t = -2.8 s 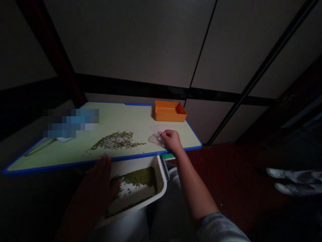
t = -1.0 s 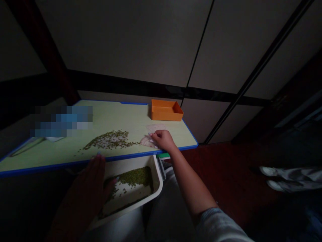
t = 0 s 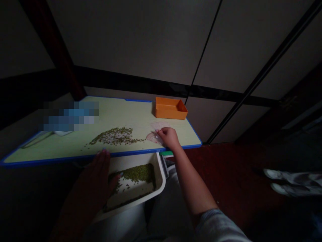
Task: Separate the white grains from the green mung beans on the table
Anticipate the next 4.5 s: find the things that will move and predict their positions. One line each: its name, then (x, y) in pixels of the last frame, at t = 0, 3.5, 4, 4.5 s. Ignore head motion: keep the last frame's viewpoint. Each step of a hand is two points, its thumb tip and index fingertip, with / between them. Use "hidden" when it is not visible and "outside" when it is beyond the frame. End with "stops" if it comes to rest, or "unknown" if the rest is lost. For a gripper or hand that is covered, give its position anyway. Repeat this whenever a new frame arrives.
right hand: (156, 130)/(160, 138) (155, 131)/(159, 138) (152, 128)/(156, 134) (150, 132)/(156, 138)

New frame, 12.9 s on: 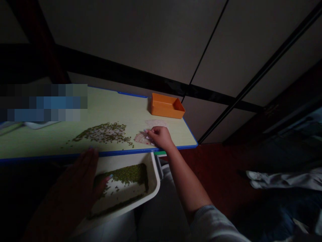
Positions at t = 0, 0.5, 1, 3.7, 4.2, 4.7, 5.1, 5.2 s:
clear pink plastic protractor: (143, 138) (140, 135) (141, 139) (134, 144) (131, 141) (132, 142) (141, 138) (141, 138)
right hand: (145, 131)/(151, 138) (143, 128)/(148, 135) (141, 132)/(147, 138) (134, 136)/(144, 142) (132, 133)/(140, 140) (132, 135)/(140, 140) (143, 130)/(149, 138) (142, 131)/(148, 138)

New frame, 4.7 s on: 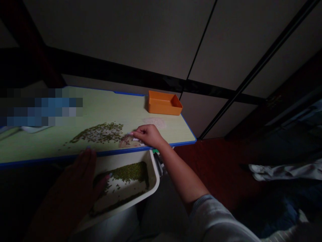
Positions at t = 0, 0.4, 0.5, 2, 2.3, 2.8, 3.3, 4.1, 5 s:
clear pink plastic protractor: (129, 141) (139, 137) (138, 137) (139, 137) (139, 137) (139, 137) (139, 139) (138, 138) (140, 142)
right hand: (128, 134)/(138, 139) (140, 129)/(147, 136) (139, 129)/(146, 137) (140, 130)/(147, 138) (140, 131)/(146, 138) (142, 129)/(147, 136) (140, 132)/(145, 139) (138, 132)/(144, 139) (138, 135)/(145, 140)

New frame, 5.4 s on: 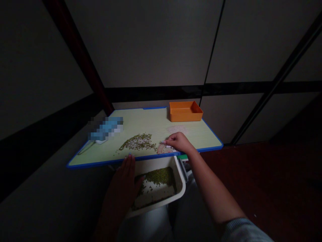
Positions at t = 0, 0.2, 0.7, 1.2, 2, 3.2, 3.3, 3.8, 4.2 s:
right hand: (162, 142)/(171, 146) (163, 142)/(170, 146) (162, 141)/(169, 145) (162, 142)/(169, 146) (160, 142)/(167, 146) (163, 140)/(169, 146) (164, 139)/(169, 145) (166, 137)/(170, 143) (166, 136)/(171, 142)

